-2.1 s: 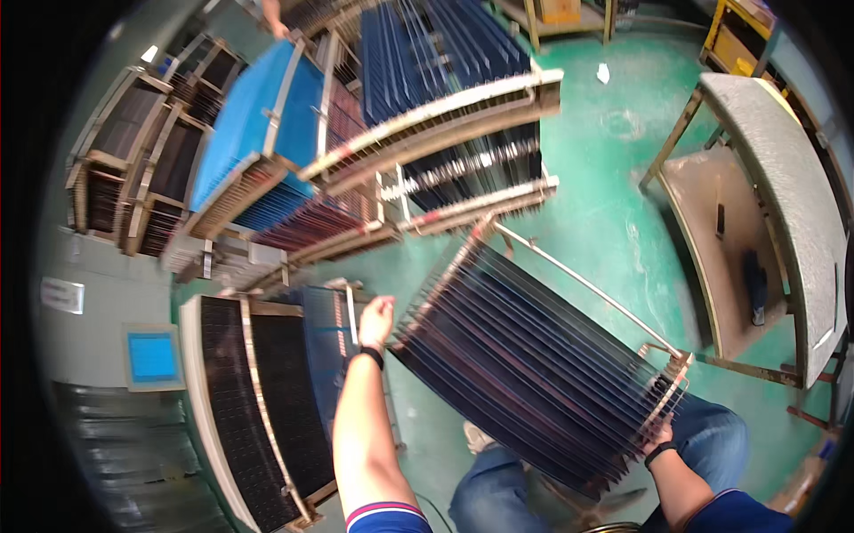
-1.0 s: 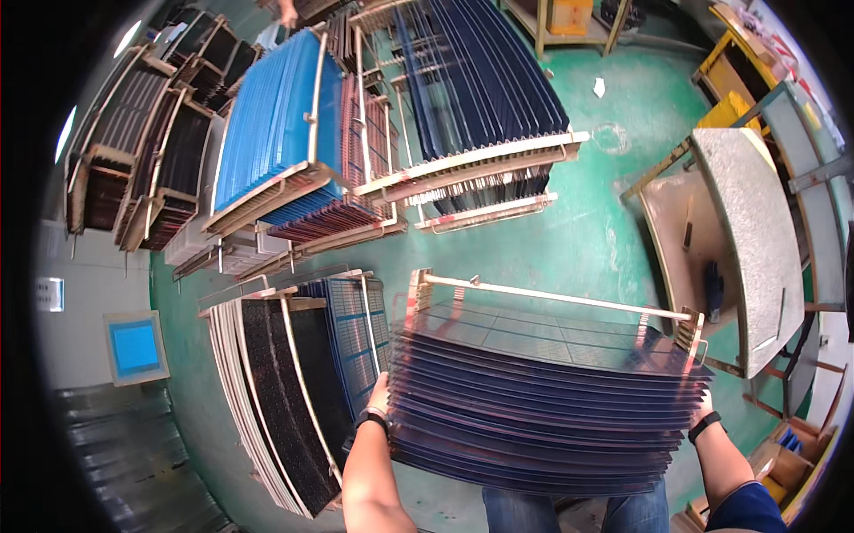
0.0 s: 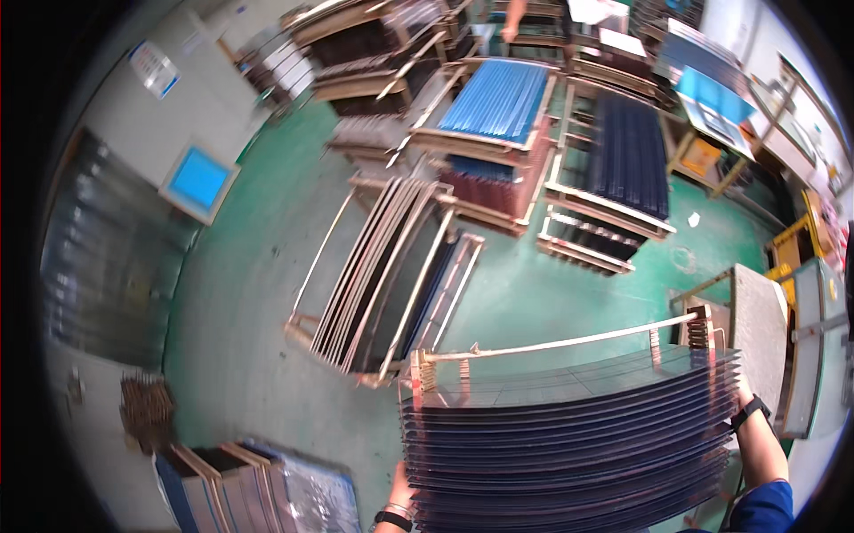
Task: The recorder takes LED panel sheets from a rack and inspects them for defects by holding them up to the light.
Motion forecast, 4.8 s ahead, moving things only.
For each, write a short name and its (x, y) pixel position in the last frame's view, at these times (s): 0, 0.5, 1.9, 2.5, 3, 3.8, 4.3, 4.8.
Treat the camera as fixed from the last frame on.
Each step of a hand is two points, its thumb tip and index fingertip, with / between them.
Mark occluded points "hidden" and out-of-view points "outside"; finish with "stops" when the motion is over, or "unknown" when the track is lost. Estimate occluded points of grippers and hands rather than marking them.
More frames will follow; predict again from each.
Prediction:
metal rack full of dark blue panels: (571, 433) (480, 497) (353, 519) (357, 514) (306, 514) stops
left hand: (425, 479)/(416, 461) outside outside outside outside (345, 453)/(355, 451) (324, 397)/(333, 395) (366, 496)/(376, 497)
right hand: (728, 365)/(722, 372) (598, 389)/(589, 401) (285, 460)/(289, 459) (294, 472)/(295, 462) (396, 497)/(398, 495) (543, 489)/(540, 484) (505, 410)/(503, 406) (622, 320)/(620, 322)

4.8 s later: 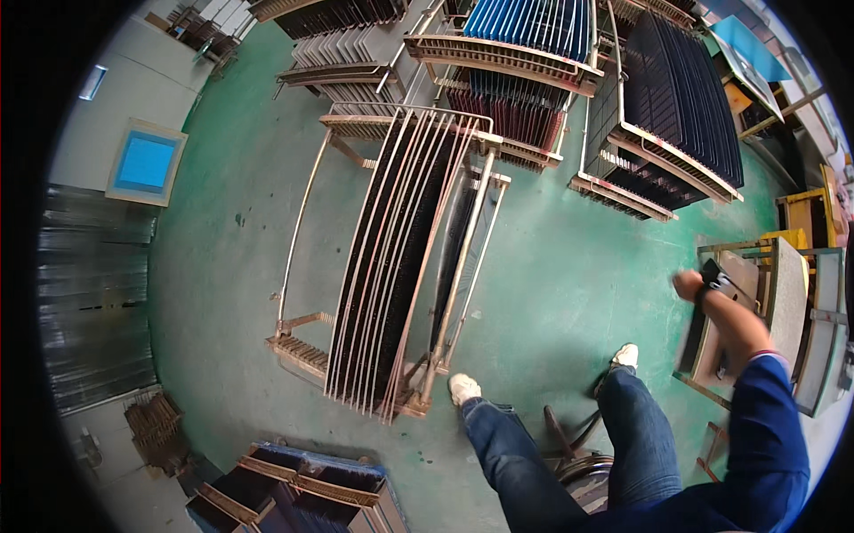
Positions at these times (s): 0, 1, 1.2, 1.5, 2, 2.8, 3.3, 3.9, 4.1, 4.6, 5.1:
metal rack of black copper-edged panels: (380, 260) (365, 292) (382, 272) (416, 275) (524, 302) (617, 344) (568, 347) (569, 331) (601, 352) (654, 340) (649, 331)
metal rack partly filled with blue panels: (447, 273) (454, 272) (462, 267) (496, 280) (563, 298) (642, 379) stops
black perforated LED panel sheet: hidden (341, 286) (352, 270) (395, 272) (527, 303) hidden hidden hidden hidden hidden hidden
left hand: (426, 506)/(434, 501) (377, 429)/(374, 413) (397, 416)/(391, 404) (403, 424)/(397, 411) (539, 459)/(543, 456) (612, 468)/(618, 462) (517, 478)/(528, 478) (473, 473)/(480, 478) (437, 447)/(444, 446) (586, 225)/(573, 235) (579, 354)/(571, 336)
right hand: (676, 283)/(673, 283) (464, 278)/(462, 285) (468, 279)/(467, 286) (497, 290)/(495, 300) (573, 292)/(571, 299) (666, 307)/(662, 296) (696, 244)/(692, 229) (659, 233)/(653, 234) (712, 310)/(709, 316) (708, 423)/(700, 429) (699, 426)/(690, 433)

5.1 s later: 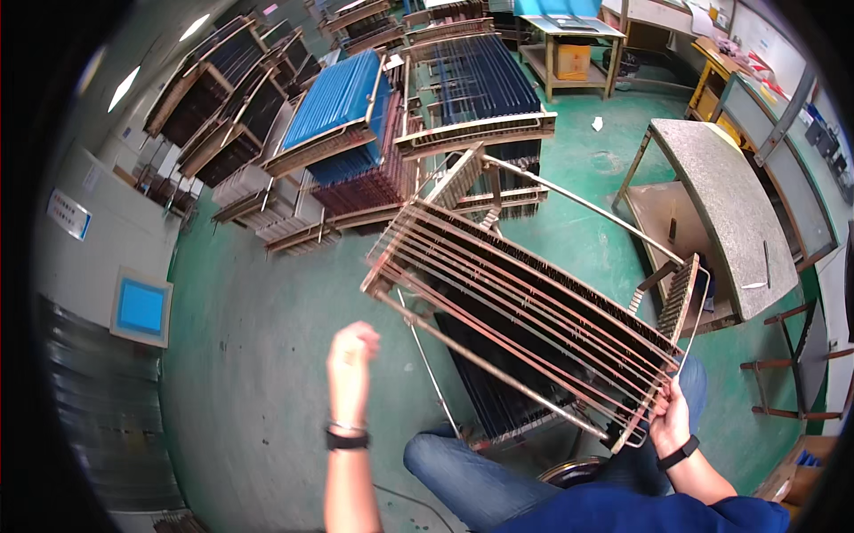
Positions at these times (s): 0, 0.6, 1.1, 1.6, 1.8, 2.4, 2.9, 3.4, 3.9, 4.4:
metal rack of black copper-edged panels: (534, 304) (515, 332) (490, 320) (479, 324) (494, 328) (466, 241) stops
black perforated LED panel sheet: hidden hidden hidden hidden hidden (499, 355) (485, 330) (622, 39) (565, 254) (575, 362)
left hand: (369, 339)/(375, 331) (465, 398)/(452, 383) (426, 389)/(424, 374) (425, 399)/(428, 386) (428, 404)/(430, 391) (509, 426)/(497, 399) (525, 424)/(512, 398) (519, 421)/(507, 395) (480, 479)/(463, 450) (394, 501)/(390, 488)
right hand: (677, 375)/(667, 390) (588, 432)/(578, 444) (557, 473)/(538, 462) (614, 314)/(608, 305) (621, 342)/(614, 327) (509, 370)/(511, 337) (495, 352)/(502, 343) (728, 55)/(695, 73) (645, 384)/(616, 355) (767, 315)/(760, 284)

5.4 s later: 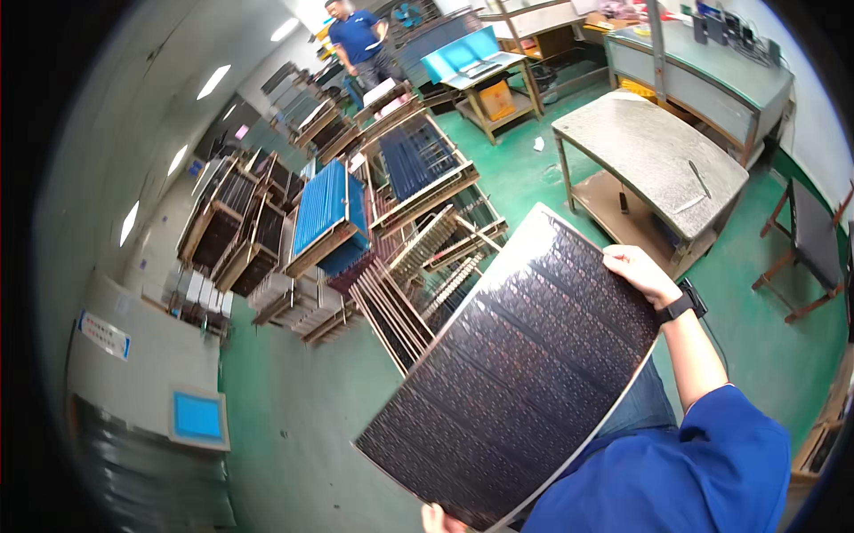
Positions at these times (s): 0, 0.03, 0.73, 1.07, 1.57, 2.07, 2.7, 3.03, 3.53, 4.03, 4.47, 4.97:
black perforated LED panel sheet: (514, 373) (506, 366) (513, 345) (512, 347) (506, 353) (512, 362) (512, 363) (506, 368) (493, 360) (504, 358) (492, 353) (471, 371)
left hand: (433, 508)/(433, 498) (429, 501)/(432, 489) (385, 463)/(389, 457) (385, 462)/(387, 454) (407, 457)/(402, 446) (398, 446)/(408, 439) (396, 439)/(406, 430) (389, 443)/(400, 434) (379, 457)/(380, 455) (374, 468)/(376, 464) (359, 470)/(360, 461) (326, 460)/(327, 444)
right hand: (600, 263)/(595, 269) (599, 257)/(594, 263) (627, 273)/(605, 256) (625, 271)/(606, 253) (637, 236)/(627, 225) (639, 237)/(629, 230) (638, 236)/(630, 229) (631, 237)/(622, 230) (611, 243)/(593, 232) (592, 267)/(571, 252) (587, 259)/(568, 247) (603, 237)/(595, 235)

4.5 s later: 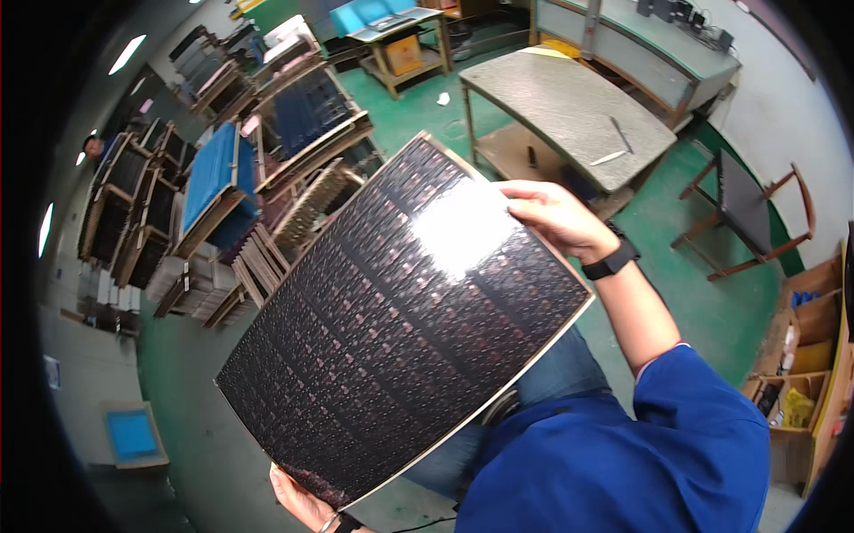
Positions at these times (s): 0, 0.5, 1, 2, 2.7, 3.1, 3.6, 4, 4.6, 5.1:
black perforated LED panel sheet: (400, 320) (376, 345) (324, 346) hidden hidden hidden hidden hidden hidden hidden
left hand: (278, 468)/(278, 457) (239, 466)/(235, 445) (283, 462)/(279, 425) (99, 366)/(67, 314) (150, 225)/(165, 176) (178, 185)/(189, 166) (202, 142)/(206, 151) unknown
right hand: (513, 205)/(488, 191) (530, 183)/(521, 179) (482, 238)/(454, 229) outside outside outside (663, 20)/(669, 24) unknown

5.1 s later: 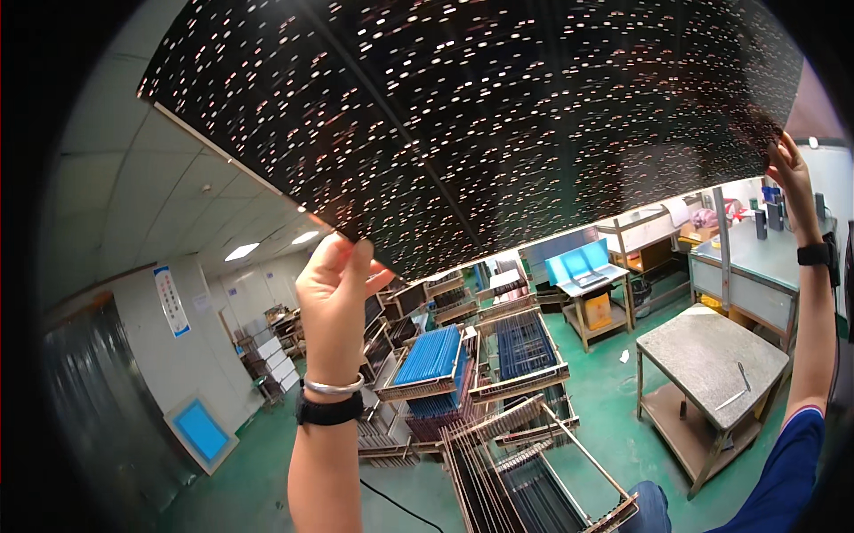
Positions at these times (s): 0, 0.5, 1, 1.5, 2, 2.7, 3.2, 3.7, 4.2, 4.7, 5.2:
black perforated LED panel sheet: (494, 100) (489, 102) (487, 97) (511, 99) (529, 98) (542, 215) (535, 275) (545, 295) (571, 318) (577, 324) (562, 339)
left hand: (366, 242)/(373, 241) (371, 242)/(379, 249) (316, 261)/(319, 258) (285, 274)/(291, 270) (293, 278)/(298, 272) (355, 318)/(359, 318) (380, 355)/(382, 357) (397, 367)/(398, 374) (429, 375)/(432, 382) (449, 384)/(449, 382) (450, 404)/(450, 401)
right hand: (767, 146)/(765, 128) (767, 146)/(766, 129) (747, 144)/(744, 123) (736, 132)/(720, 112) (732, 140)/(715, 123) (691, 211)/(687, 190) (669, 268)/(667, 244) (674, 281)/(677, 265) (700, 293)/(703, 269) (705, 301)/(709, 276) (701, 312)/(703, 291)

